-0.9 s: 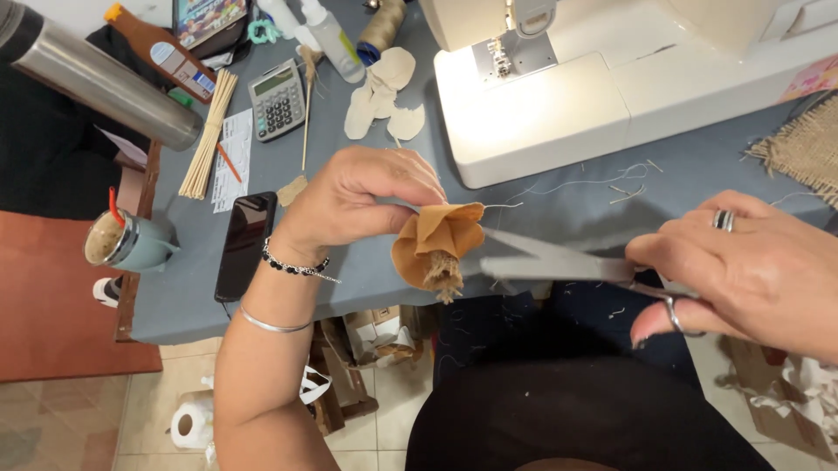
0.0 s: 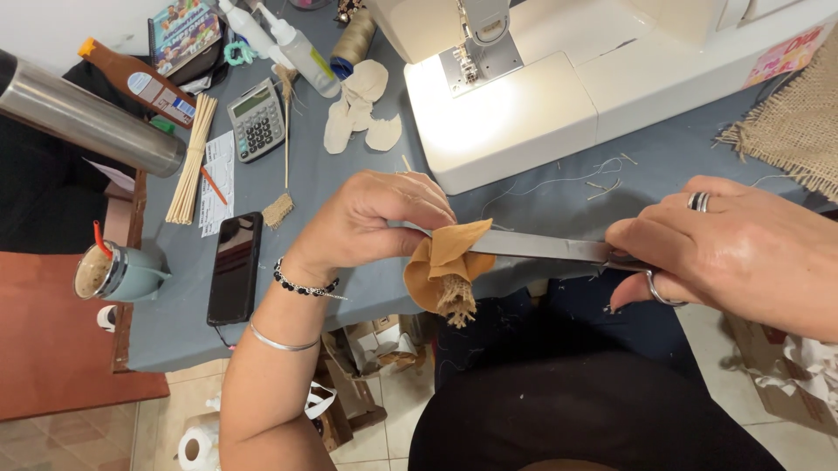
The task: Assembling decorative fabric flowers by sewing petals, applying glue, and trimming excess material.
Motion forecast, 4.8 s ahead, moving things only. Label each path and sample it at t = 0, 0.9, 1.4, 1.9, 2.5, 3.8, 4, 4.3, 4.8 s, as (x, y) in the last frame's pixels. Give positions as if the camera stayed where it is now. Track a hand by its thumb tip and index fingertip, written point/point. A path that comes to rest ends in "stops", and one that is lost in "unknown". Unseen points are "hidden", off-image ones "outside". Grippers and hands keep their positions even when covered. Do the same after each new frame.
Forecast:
orange fabric flower with burlap center on a stick: (448, 268) (393, 186) (426, 220) (415, 187) (390, 199) (348, 92) (347, 96) (348, 89) (379, 100)
metal scissors: (596, 253) (642, 196) (595, 192) (595, 192) (595, 192) (633, 198) (634, 191) (580, 241) (536, 171)
left hand: (438, 247)/(446, 232) (395, 216)/(399, 187) (408, 256)/(425, 229) (411, 226)/(429, 212) (395, 233)/(405, 246) (324, 126)/(322, 127) (322, 129)/(319, 132) (332, 125)/(333, 128) (364, 140)/(365, 137)
right hand: (640, 265)/(635, 246) (692, 209)/(657, 196) (498, 137)/(493, 135) (497, 230)/(504, 205) (504, 206)/(513, 210) (682, 205)/(659, 186) (650, 251)/(638, 231) (616, 313)/(599, 247) (593, 274)/(628, 194)

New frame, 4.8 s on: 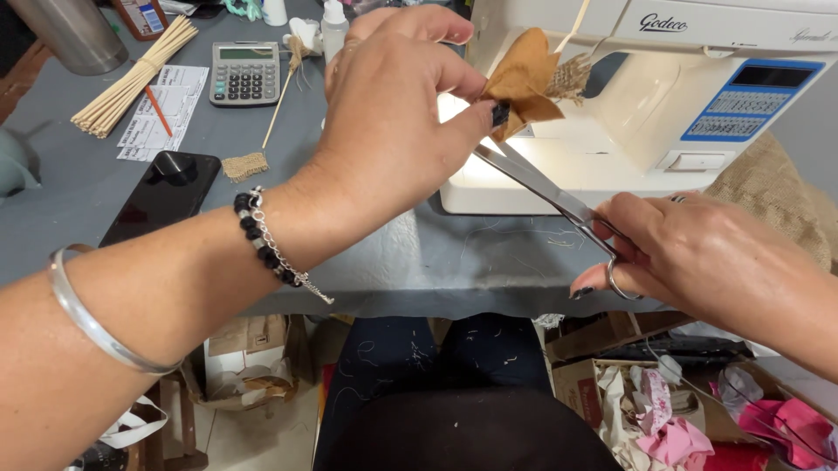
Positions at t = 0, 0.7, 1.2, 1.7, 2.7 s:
orange fabric flower with burlap center on a stick: (528, 82) (527, 88) (309, 280) (327, 258) (407, 303)
metal scissors: (563, 200) (562, 233) (554, 242) (530, 242) (530, 242)
left hand: (493, 108)/(491, 107) (493, 112)/(492, 108) (295, 318)/(292, 273) (338, 288)/(333, 280) (390, 314)/(387, 297)
right hand: (584, 291)/(626, 236) (583, 283)/(601, 249) (563, 243)/(545, 229) (365, 291)/(369, 270) (440, 298)/(442, 269)

